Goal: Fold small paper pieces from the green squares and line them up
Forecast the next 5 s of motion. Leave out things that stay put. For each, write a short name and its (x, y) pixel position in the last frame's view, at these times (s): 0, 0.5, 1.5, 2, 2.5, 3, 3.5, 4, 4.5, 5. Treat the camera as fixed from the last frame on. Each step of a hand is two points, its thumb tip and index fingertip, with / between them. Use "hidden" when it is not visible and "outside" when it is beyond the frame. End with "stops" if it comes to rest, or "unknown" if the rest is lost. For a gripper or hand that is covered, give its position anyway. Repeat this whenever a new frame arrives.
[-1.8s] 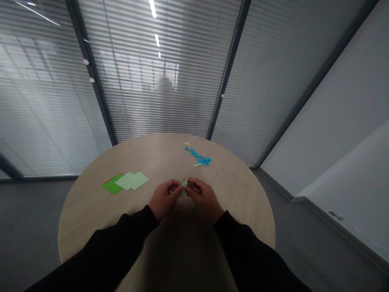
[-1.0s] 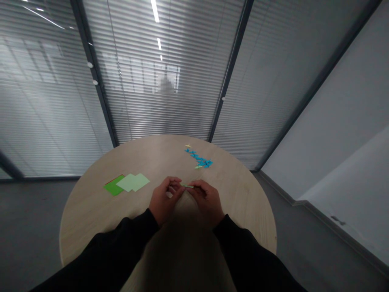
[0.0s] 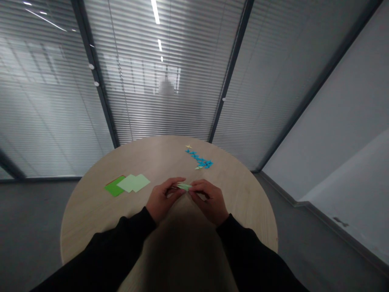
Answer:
left hand: (183, 191)/(185, 182) (183, 190)/(183, 186) (184, 191)/(185, 188) (184, 191)/(184, 191) (185, 191)/(184, 183) (184, 189)/(183, 184) (186, 188)/(186, 191) (183, 188)/(182, 193) (185, 189)/(182, 196) (186, 191)/(184, 190)
right hand: (191, 192)/(189, 193) (190, 191)/(189, 188) (190, 190)/(188, 190) (188, 191)/(187, 188) (188, 190)/(188, 188) (187, 191)/(190, 184) (188, 190)/(190, 183) (184, 192)/(185, 186) (188, 188)/(190, 195) (187, 191)/(188, 194)

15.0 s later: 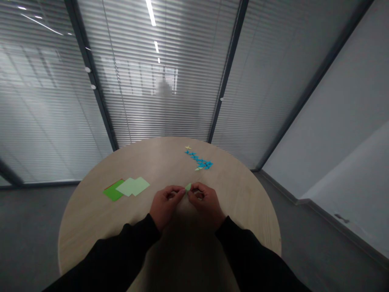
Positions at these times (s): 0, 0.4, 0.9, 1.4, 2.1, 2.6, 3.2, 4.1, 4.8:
right hand: (189, 194)/(188, 193) (188, 194)/(187, 194) (187, 193)/(186, 193) (187, 196)/(187, 195) (185, 195)/(186, 195) (187, 192)/(188, 193) (188, 191)/(188, 191) (187, 191)/(191, 186) (187, 193)/(188, 196)

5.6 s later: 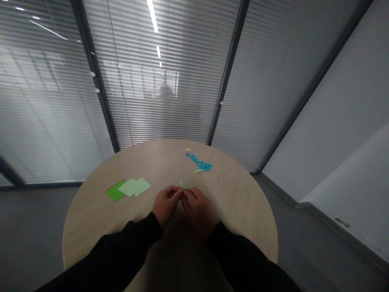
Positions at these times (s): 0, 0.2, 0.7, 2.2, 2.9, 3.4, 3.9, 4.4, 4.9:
light green folded paper piece: (182, 185) (181, 185) (182, 190) (185, 200) (187, 194) (190, 191) (189, 191) (187, 190) (185, 189)
left hand: (184, 190)/(184, 192) (183, 189)/(182, 191) (185, 193)/(181, 198) (187, 196)/(186, 198) (189, 198)/(184, 200) (188, 195)/(187, 196) (187, 192)/(187, 196) (185, 193)/(185, 194) (182, 191)/(181, 190)
right hand: (183, 196)/(178, 195) (185, 195)/(179, 194) (183, 194)/(184, 194) (187, 190)/(189, 191) (191, 188)/(191, 186) (195, 185)/(196, 184) (193, 186)/(193, 185) (189, 190)/(187, 187) (189, 191)/(185, 189)

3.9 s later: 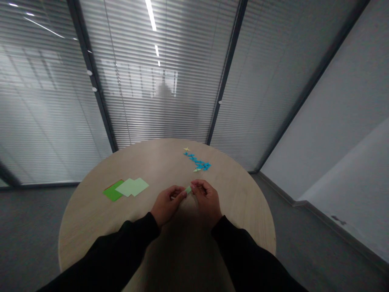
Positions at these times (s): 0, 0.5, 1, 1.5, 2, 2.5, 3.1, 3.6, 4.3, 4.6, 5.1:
light green folded paper piece: (188, 191) (185, 189) (184, 188) (184, 187) (182, 186) (181, 186) (182, 190) (180, 185) (183, 187) (183, 187) (180, 189)
left hand: (186, 191)/(186, 195) (184, 192)/(183, 193) (181, 190)/(180, 189) (185, 194)/(181, 184) (182, 190)/(180, 183) (181, 189)/(177, 180) (182, 190)/(179, 188) (181, 187)/(179, 185) (183, 189)/(183, 191) stops
right hand: (191, 185)/(192, 184) (188, 189)/(186, 186) (188, 190)/(184, 188) (190, 190)/(186, 190) (187, 192)/(185, 191) (187, 189)/(185, 191) (183, 192)/(182, 193) (181, 194)/(181, 191) (184, 192)/(184, 190) (186, 192)/(185, 191) (186, 195)/(185, 194)

